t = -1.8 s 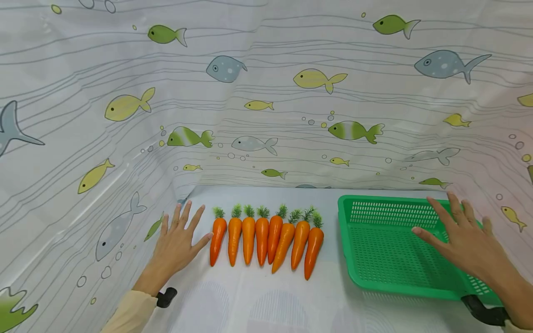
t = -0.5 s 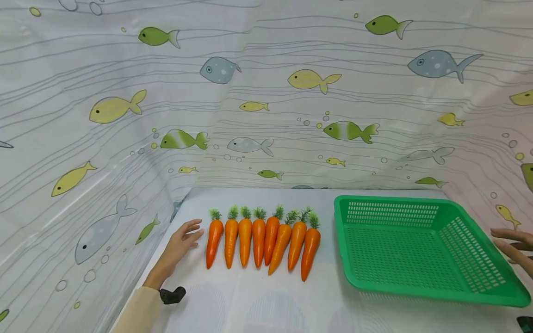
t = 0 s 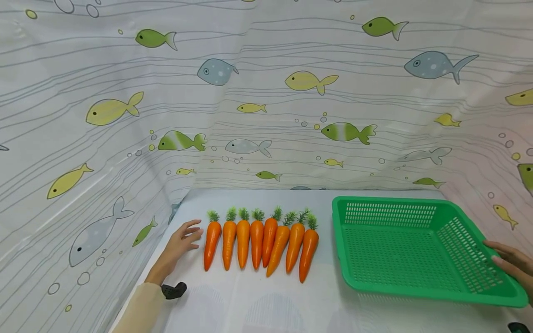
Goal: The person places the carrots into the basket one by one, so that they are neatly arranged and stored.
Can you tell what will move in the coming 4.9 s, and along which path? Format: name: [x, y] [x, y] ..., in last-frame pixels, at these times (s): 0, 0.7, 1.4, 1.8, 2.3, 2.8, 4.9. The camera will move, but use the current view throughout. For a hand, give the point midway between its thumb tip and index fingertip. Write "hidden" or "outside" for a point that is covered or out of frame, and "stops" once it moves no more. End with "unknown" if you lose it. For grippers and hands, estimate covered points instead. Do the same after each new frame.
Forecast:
dark orange toy carrot: [212, 242] [212, 242] [212, 242] [212, 242] [212, 244] [210, 245] [287, 215]
left hand: [195, 226] [200, 225] [203, 224] [208, 223] [213, 228] [213, 230] [283, 198]

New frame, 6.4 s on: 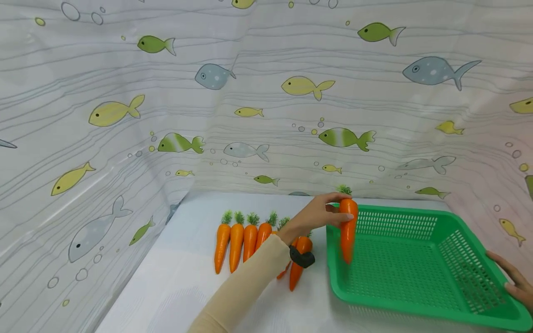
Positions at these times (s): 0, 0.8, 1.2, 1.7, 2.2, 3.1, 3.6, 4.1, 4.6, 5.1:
dark orange toy carrot: [348, 227] [405, 249] [417, 256] [434, 268] [442, 273] [450, 276] stops
left hand: [349, 209] [406, 231] [418, 238] [433, 250] [437, 257] [431, 241] [390, 214] [318, 224] [261, 220] [232, 215]

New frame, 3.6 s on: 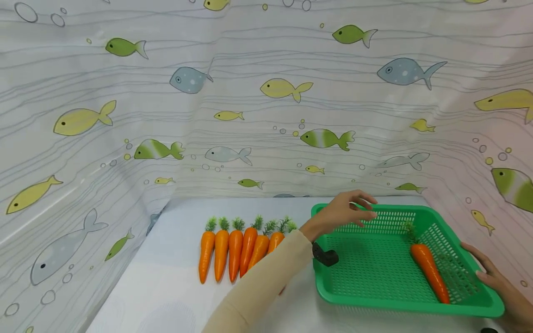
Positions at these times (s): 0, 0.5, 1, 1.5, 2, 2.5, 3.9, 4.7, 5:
orange toy carrot: [206, 253] [206, 253] [206, 253] [206, 253] [206, 253] [206, 254] [200, 252] [215, 249] [223, 246]
left hand: [371, 211] [302, 225] [245, 225] [216, 221] [202, 229] [204, 236] [199, 233] [212, 228] [219, 225]

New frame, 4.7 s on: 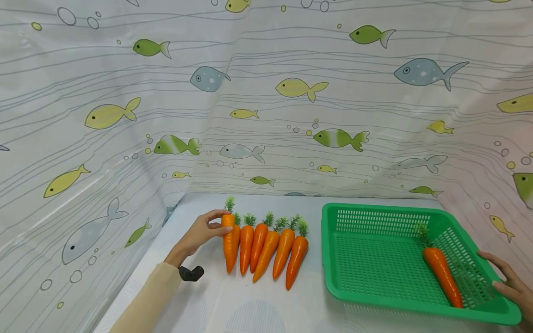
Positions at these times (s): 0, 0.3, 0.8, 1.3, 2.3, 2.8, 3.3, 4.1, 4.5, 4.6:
orange toy carrot: [228, 240] [236, 237] [245, 235] [259, 234] [289, 232] [309, 231] [331, 232] [363, 237] [380, 237] [383, 238]
left hand: [225, 222] [232, 220] [240, 216] [254, 217] [287, 214] [307, 212] [330, 213] [364, 219] [382, 218] [384, 219]

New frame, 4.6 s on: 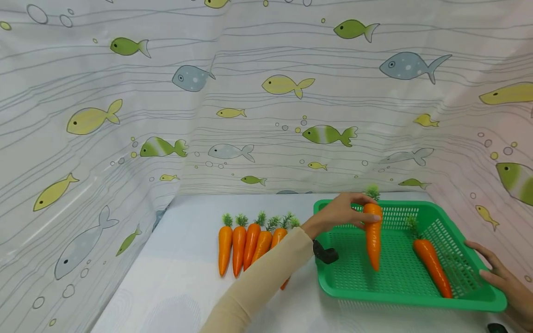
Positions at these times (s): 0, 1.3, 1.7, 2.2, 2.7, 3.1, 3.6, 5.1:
orange toy carrot: [373, 234] [410, 256] [414, 262] stops
left hand: [374, 214] [408, 237] [412, 245] [412, 249] [410, 247] [395, 233] [353, 217] [233, 218]

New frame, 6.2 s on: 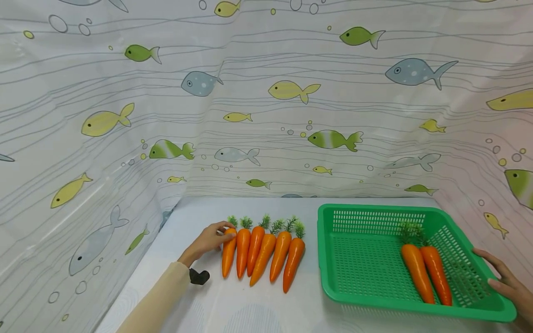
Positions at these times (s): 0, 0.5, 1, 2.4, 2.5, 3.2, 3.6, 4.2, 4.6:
orange toy carrot: [228, 250] [228, 250] [227, 242] [257, 228] [260, 228] [287, 226] [305, 224] [334, 229] [354, 234]
left hand: [230, 234] [228, 235] [226, 226] [254, 212] [257, 212] [286, 207] [303, 206] [334, 210] [353, 216]

